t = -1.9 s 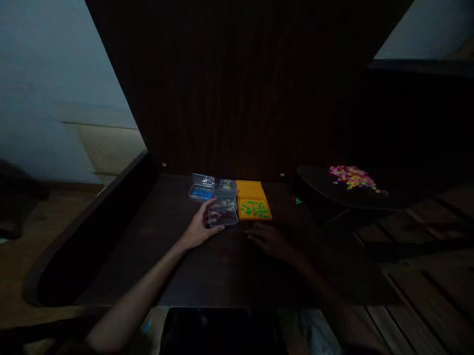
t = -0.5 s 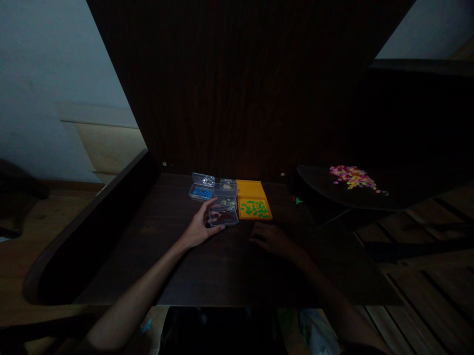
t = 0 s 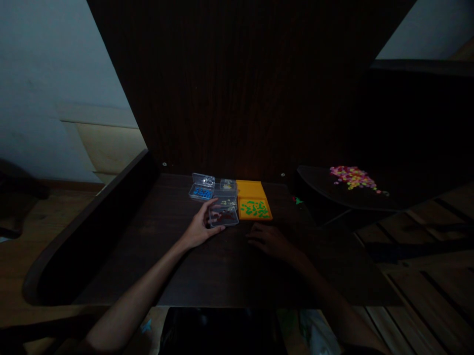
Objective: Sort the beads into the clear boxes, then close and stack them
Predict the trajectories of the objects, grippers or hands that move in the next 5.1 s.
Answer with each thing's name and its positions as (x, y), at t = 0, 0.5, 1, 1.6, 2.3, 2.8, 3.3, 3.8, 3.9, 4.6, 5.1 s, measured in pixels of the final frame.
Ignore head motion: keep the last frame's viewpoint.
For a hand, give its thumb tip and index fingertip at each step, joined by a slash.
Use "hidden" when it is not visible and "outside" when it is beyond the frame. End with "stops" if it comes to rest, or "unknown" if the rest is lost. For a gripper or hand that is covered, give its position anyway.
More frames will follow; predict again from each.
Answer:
right hand: (251, 241)/(245, 239) (253, 237)/(248, 240) (240, 224)/(238, 225) (228, 228)/(226, 229) (234, 220)/(228, 220) (244, 248)/(238, 243) (243, 248)/(242, 244) (244, 245)/(242, 244) (244, 244)/(242, 244) (233, 222)/(234, 221) (220, 224)/(219, 222)

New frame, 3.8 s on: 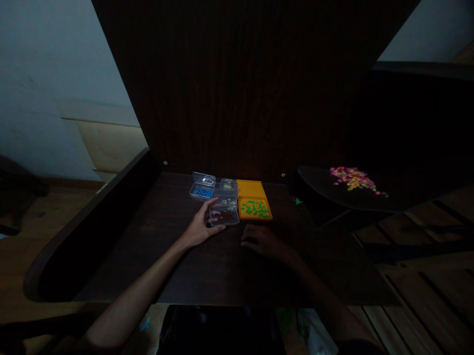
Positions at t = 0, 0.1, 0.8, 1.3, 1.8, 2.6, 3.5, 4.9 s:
left hand: (226, 227)/(219, 199) (226, 227)/(219, 199) (228, 233)/(223, 203) (228, 233)/(224, 203) (228, 232)/(224, 203) (228, 233)/(224, 203) (228, 232)/(223, 202) (223, 223)/(212, 193)
right hand: (244, 244)/(241, 243) (243, 243)/(242, 243) (234, 221)/(234, 220) (220, 223)/(219, 221) (218, 222)/(218, 223) (219, 224)/(219, 223) (216, 222)/(214, 223) (227, 242)/(226, 241)

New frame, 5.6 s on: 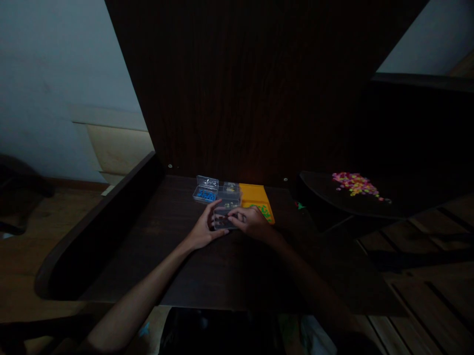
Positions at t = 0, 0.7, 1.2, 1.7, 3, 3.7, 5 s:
clear plastic box with reddish beads: (226, 219) (223, 220) (221, 210) (221, 212) (223, 218) stops
left hand: (229, 232)/(222, 201) (230, 234)/(223, 202) (222, 222)/(211, 194) (223, 223)/(213, 195) (227, 230)/(220, 200) stops
right hand: (230, 220)/(228, 218) (223, 216)/(219, 214) (223, 243)/(219, 242) (225, 248)/(221, 247) (224, 222)/(222, 220) (226, 218)/(223, 218) (223, 249)/(218, 247)

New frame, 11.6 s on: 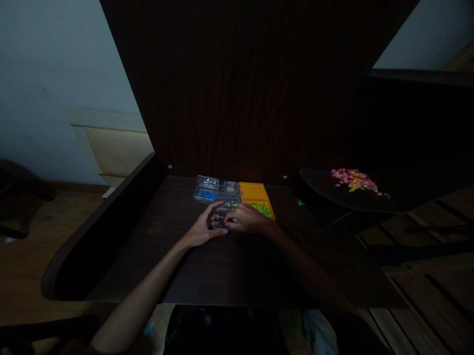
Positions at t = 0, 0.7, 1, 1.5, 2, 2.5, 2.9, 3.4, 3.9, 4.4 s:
right hand: (227, 226)/(225, 226) (226, 225)/(226, 226) (225, 220)/(224, 221) (246, 243)/(245, 241) (244, 246)/(237, 242) (241, 244)/(237, 243) (242, 240)/(239, 240) (243, 245)/(238, 245) (243, 243)/(236, 239) (241, 228)/(237, 228)

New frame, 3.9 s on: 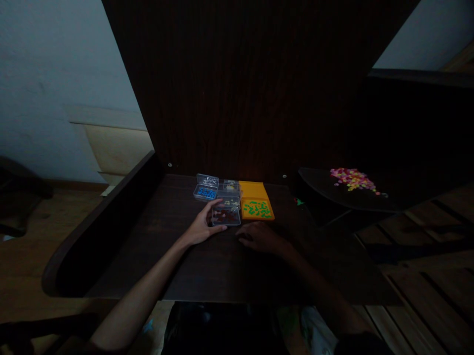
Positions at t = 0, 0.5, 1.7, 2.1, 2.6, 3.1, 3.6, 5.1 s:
right hand: (242, 241)/(236, 237) (240, 226)/(236, 226) (243, 216)/(239, 215) (233, 225)/(232, 213) (234, 227)/(234, 214) (245, 241)/(242, 240) (239, 215)/(238, 216) (241, 249)/(237, 248)

